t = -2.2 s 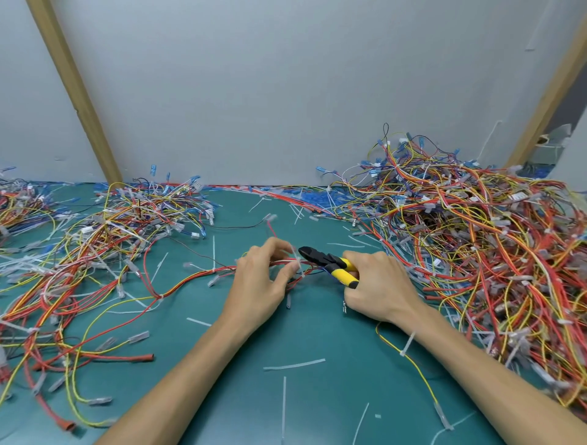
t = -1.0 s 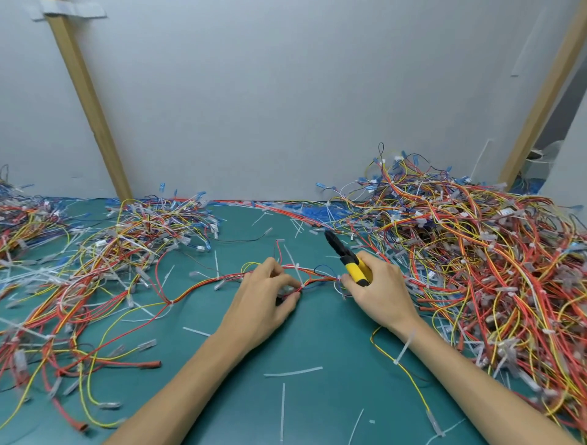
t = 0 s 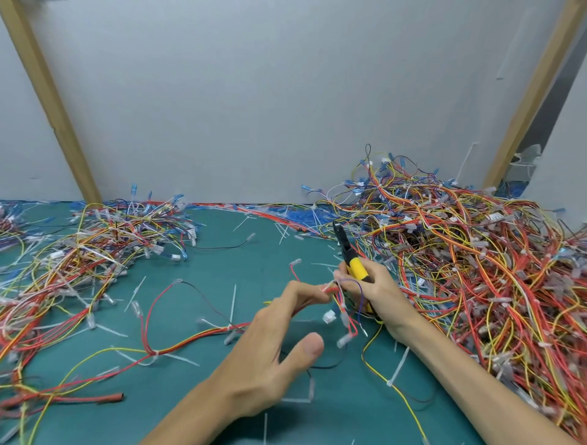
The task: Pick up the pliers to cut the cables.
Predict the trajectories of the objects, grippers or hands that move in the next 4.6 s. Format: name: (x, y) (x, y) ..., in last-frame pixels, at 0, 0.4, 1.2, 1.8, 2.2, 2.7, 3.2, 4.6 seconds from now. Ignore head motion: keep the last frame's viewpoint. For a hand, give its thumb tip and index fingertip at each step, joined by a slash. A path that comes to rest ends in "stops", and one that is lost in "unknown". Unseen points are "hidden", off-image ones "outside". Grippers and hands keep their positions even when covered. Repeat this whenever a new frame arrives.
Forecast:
yellow and black cutting pliers: (353, 260) (329, 271) (310, 270) (312, 282) (326, 282) (342, 277) (348, 275) (310, 301)
red and yellow wire harness: (312, 295) (289, 305) (253, 287) (262, 291) (263, 291) (267, 299) (254, 283) (253, 293)
left hand: (323, 329)/(329, 300) (322, 330)/(320, 286) (282, 289)/(250, 274) (288, 292)/(282, 272) (291, 295)/(286, 288) (289, 297)/(286, 302) (263, 280)/(263, 284) (274, 288)/(263, 290)
right hand: (332, 274)/(339, 280) (311, 287)/(307, 285) (289, 295)/(297, 287) (294, 301)/(310, 301) (303, 302)/(298, 289) (312, 288)/(311, 280) (323, 277)/(326, 279) (330, 319)/(339, 309)

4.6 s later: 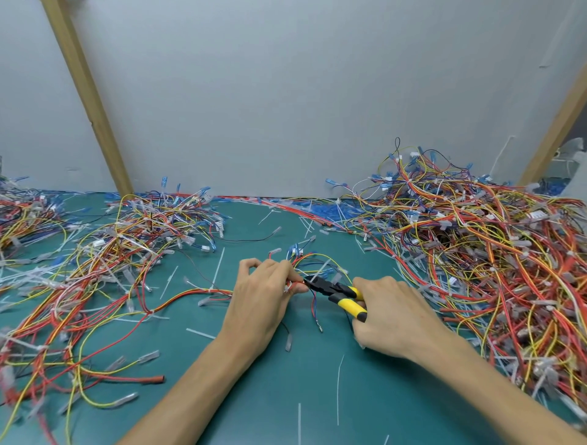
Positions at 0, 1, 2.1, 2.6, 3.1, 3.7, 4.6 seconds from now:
yellow and black cutting pliers: (339, 295) (341, 300) (341, 311) (316, 317) (325, 298) (346, 280) (348, 283)
red and yellow wire harness: (283, 285) (282, 289) (283, 287) (290, 292) (284, 273) (304, 267) (303, 280)
left hand: (303, 281)/(293, 283) (304, 286)/(294, 287) (303, 285)/(308, 282) (303, 299)/(304, 278) (261, 273)/(258, 257) (286, 273)/(285, 251) (304, 285)/(297, 284)
right hand: (359, 315)/(370, 305) (366, 328)/(370, 313) (350, 320)/(342, 292) (331, 339)/(313, 296) (334, 319)/(330, 284) (348, 309)/(340, 257) (350, 310)/(332, 268)

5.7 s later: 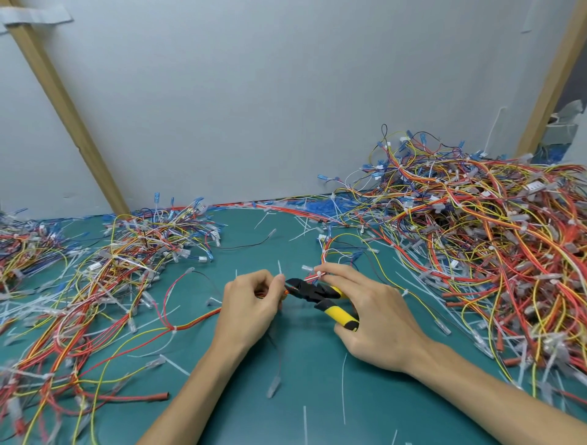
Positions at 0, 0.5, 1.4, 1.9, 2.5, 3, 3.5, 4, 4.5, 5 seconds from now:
yellow and black cutting pliers: (324, 299) (333, 284) (337, 283) (335, 289) (334, 292) (334, 294) (334, 292) (318, 314) (336, 279) (332, 285)
red and yellow wire harness: (287, 289) (289, 281) (287, 279) (290, 284) (290, 286) (291, 288) (295, 293) (297, 288) (301, 250) (292, 243)
left hand: (282, 274)/(279, 301) (288, 286)/(291, 287) (290, 281)/(283, 282) (292, 287)/(285, 285) (293, 288)/(286, 288) (295, 287)/(287, 289) (296, 289)/(293, 287) (287, 300)/(304, 287) (223, 266)/(223, 265) (213, 265)/(226, 237)
right hand: (339, 324)/(313, 280) (345, 313)/(329, 275) (357, 303)/(354, 271) (354, 311)/(362, 292) (352, 307)/(361, 294) (360, 310)/(360, 296) (350, 310)/(355, 297) (338, 329)/(322, 301) (344, 305)/(332, 265) (341, 310)/(330, 259)

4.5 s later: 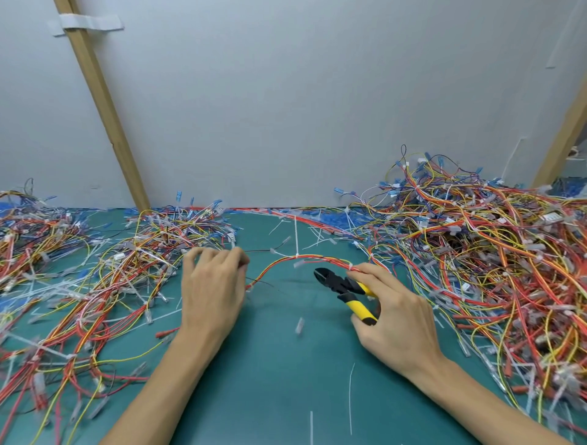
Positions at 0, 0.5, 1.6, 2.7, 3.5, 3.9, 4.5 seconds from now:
yellow and black cutting pliers: (349, 291) (345, 296) (336, 306) (347, 293) (345, 294) (345, 295) (355, 270)
red and yellow wire harness: (316, 259) (309, 251) (302, 266) (313, 282) (303, 275) (301, 273) (299, 270)
left hand: (240, 268)/(241, 266) (232, 265)/(247, 240) (281, 269)/(283, 269) (302, 287)/(299, 289) (292, 282)/(291, 287) (282, 278)/(289, 292) (286, 272)/(284, 280)
right hand: (354, 316)/(346, 277) (352, 322)/(345, 271) (346, 325)/(339, 281) (355, 313)/(353, 274) (354, 320)/(351, 275) (355, 320)/(351, 280) (373, 284)/(376, 258)

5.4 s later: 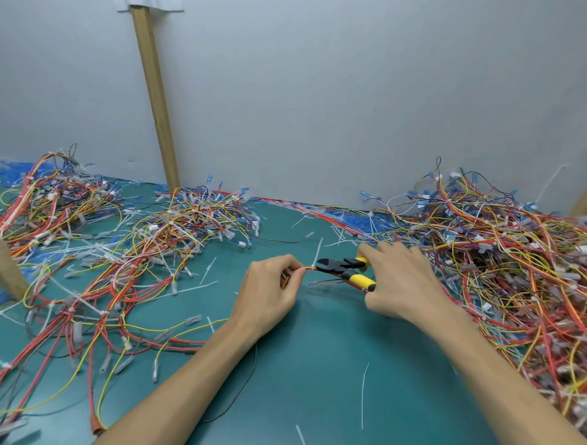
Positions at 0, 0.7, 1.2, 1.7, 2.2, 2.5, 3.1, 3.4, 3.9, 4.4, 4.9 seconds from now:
yellow and black cutting pliers: (349, 271) (345, 273) (343, 273) (342, 281) (342, 283) (343, 282) (349, 283) (345, 287) (385, 256) (410, 250) (425, 249)
red and yellow wire harness: (313, 268) (315, 271) (315, 271) (313, 276) (313, 278) (313, 277) (318, 276) (316, 270) (336, 241) (362, 222) (376, 213)
left hand: (303, 268)/(303, 275) (307, 271)/(306, 277) (303, 269)/(303, 276) (303, 271)/(303, 279) (303, 273)/(303, 280) (303, 274)/(303, 280) (305, 272)/(303, 280) (306, 267)/(306, 275) (304, 275)/(295, 215) (269, 244)/(265, 224) (276, 241)/(279, 236)
right hand: (365, 285)/(361, 256) (361, 279)/(360, 270) (340, 281)/(367, 280) (334, 287)/(365, 296) (337, 289)/(361, 297) (335, 288)/(364, 297) (344, 292)/(363, 291) (348, 297)/(351, 289) (376, 261)/(392, 270) (395, 247)/(407, 272) (410, 246)/(413, 274)

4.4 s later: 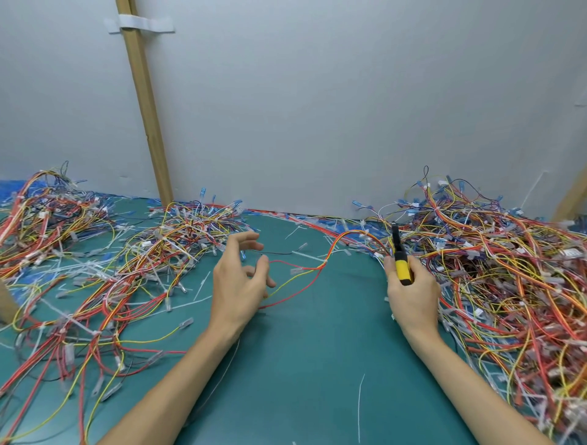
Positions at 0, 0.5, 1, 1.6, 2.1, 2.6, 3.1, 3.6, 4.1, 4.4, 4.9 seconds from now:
yellow and black cutting pliers: (401, 259) (415, 257) (420, 256) (411, 256) (428, 254) (425, 255) (417, 256) (404, 257) (390, 261) (389, 260) (380, 264)
red and yellow wire harness: (353, 233) (366, 223) (368, 221) (365, 218) (390, 215) (384, 217) (378, 218) (365, 220) (348, 233) (349, 232) (336, 241)
left hand: (262, 257)/(258, 238) (269, 254)/(272, 249) (254, 252)/(259, 228) (230, 242)/(231, 217) (241, 239)/(245, 227) (237, 236)/(248, 239) (255, 248)/(267, 233) (292, 266)/(301, 260) (267, 263)/(273, 260) (270, 236)/(279, 251) (300, 281)/(307, 276)
right hand: (387, 256)/(399, 281) (401, 254)/(404, 282) (404, 255)/(406, 282) (399, 255)/(403, 257) (412, 255)/(414, 255) (410, 255)/(412, 255) (404, 256)/(406, 255) (391, 258)/(396, 258) (377, 265)/(385, 261) (377, 265)/(385, 260) (370, 270)/(379, 263)

